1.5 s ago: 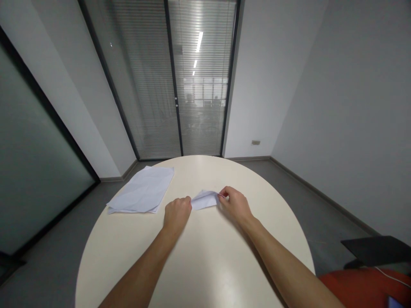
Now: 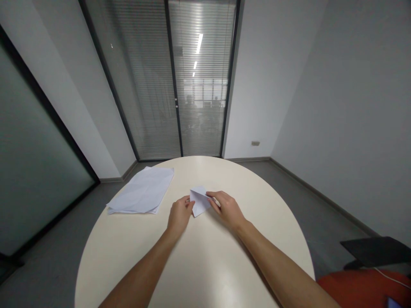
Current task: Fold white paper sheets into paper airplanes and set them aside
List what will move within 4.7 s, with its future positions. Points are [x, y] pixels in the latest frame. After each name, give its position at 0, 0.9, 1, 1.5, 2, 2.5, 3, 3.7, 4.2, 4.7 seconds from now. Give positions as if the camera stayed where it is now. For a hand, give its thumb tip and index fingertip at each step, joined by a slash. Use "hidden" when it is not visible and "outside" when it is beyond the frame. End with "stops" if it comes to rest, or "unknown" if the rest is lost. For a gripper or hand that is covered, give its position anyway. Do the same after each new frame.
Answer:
left hand: [194, 202]/[196, 200] [197, 208]/[199, 203] [197, 209]/[199, 204] [200, 216]/[204, 210] [201, 218]/[205, 212] [202, 218]/[206, 212] [202, 218]/[206, 213] [202, 217]/[205, 213] [200, 214]/[203, 215] [197, 214]/[201, 215]
right hand: [210, 200]/[205, 195] [206, 215]/[199, 213] [207, 213]/[200, 213] [208, 215]/[203, 211] [209, 217]/[204, 203] [211, 208]/[205, 203] [211, 210]/[205, 207] [211, 217]/[207, 215] [208, 221]/[205, 217] [208, 216]/[206, 217]

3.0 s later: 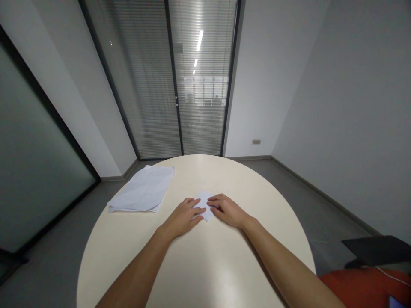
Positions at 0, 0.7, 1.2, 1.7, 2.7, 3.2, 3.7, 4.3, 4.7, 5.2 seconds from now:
folded white paper: [205, 204] [205, 204] [204, 203] [204, 203] [206, 209] [206, 209] [204, 210] [202, 210] [193, 206] [195, 205]
left hand: [203, 216]/[207, 211] [203, 216]/[206, 211] [200, 212]/[203, 214] [198, 212]/[202, 213] [195, 203]/[197, 201] [195, 206]/[200, 196] [197, 208]/[202, 207] [208, 219]/[204, 209] [203, 216]/[205, 212] [204, 216]/[204, 215]
right hand: [212, 208]/[205, 205] [212, 215]/[207, 213] [209, 220]/[206, 215] [209, 214]/[207, 215] [215, 203]/[206, 199] [216, 204]/[207, 201] [212, 209]/[206, 210] [214, 209]/[207, 204] [211, 212]/[206, 211] [211, 215]/[206, 214]

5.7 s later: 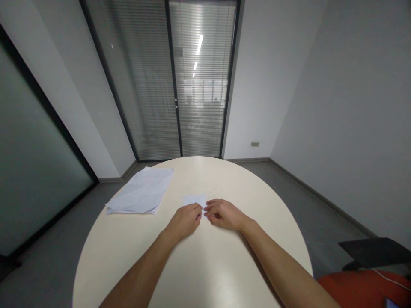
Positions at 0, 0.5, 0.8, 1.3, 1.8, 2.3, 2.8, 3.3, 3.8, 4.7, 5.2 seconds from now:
folded white paper: [196, 204] [198, 202] [197, 202] [203, 201] [204, 199] [204, 199] [204, 211] [206, 215] [208, 215] [207, 214] [205, 212]
left hand: [200, 216]/[203, 216] [201, 215]/[204, 215] [200, 214]/[203, 214] [200, 207]/[204, 209] [194, 199]/[196, 200] [190, 195]/[190, 192] [190, 208]/[194, 202] [198, 216]/[208, 213] [205, 224]/[209, 211] [204, 219]/[207, 209] [198, 214]/[206, 208]
right hand: [211, 218]/[203, 219] [210, 216]/[203, 217] [210, 214]/[202, 213] [214, 208]/[207, 207] [215, 199]/[212, 199] [217, 194]/[215, 191] [215, 203]/[213, 201] [211, 209]/[203, 205] [213, 208]/[204, 205] [211, 211]/[202, 206] [212, 209]/[205, 208]

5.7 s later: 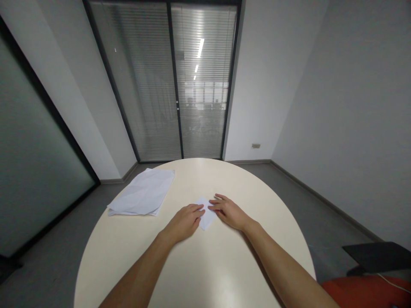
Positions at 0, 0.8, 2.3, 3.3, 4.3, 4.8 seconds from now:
left hand: [199, 218]/[208, 212] [203, 230]/[206, 212] [195, 213]/[198, 216] [192, 212]/[199, 200] [201, 219]/[206, 215] [201, 218]/[206, 212]
right hand: [216, 210]/[206, 209] [217, 216]/[208, 214] [214, 211]/[212, 213] [217, 209]/[208, 203] [213, 219]/[208, 217] [211, 223]/[205, 219]

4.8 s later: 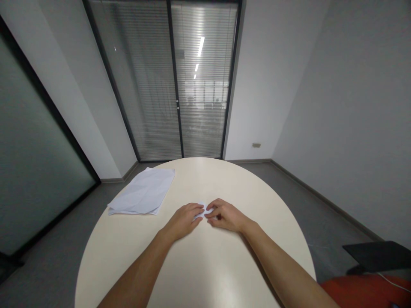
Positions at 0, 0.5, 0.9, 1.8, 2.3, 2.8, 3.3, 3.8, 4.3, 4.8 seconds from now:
left hand: [201, 218]/[207, 211] [201, 218]/[207, 211] [200, 219]/[204, 209] [200, 216]/[205, 211] [198, 210]/[200, 208] [196, 206]/[199, 203] [196, 206]/[199, 202] [199, 210]/[202, 209] [201, 215]/[201, 211] [202, 216]/[202, 209]
right hand: [211, 222]/[205, 219] [215, 219]/[212, 219] [213, 218]/[208, 216] [214, 215]/[209, 213] [214, 209]/[211, 210] [215, 201]/[210, 198] [213, 203]/[208, 196] [209, 217]/[204, 212] [208, 218]/[202, 209] [208, 220]/[204, 204]

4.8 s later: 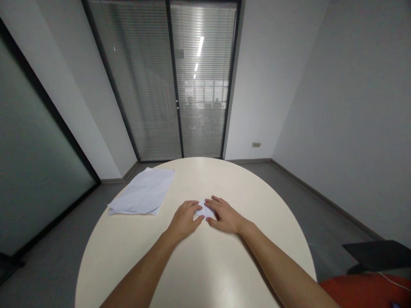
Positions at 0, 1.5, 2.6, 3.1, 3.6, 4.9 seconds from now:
folded white paper: [204, 210] [205, 211] [205, 210] [205, 208] [204, 206] [203, 199]
left hand: [202, 216]/[202, 209] [203, 219]/[203, 208] [198, 212]/[201, 202] [199, 205]/[200, 202] [200, 204]/[202, 203] [187, 195]/[189, 194]
right hand: [208, 220]/[204, 204] [207, 224]/[206, 202] [211, 213]/[206, 203] [211, 205]/[206, 201] [210, 205]/[208, 203] [219, 194]/[218, 193]

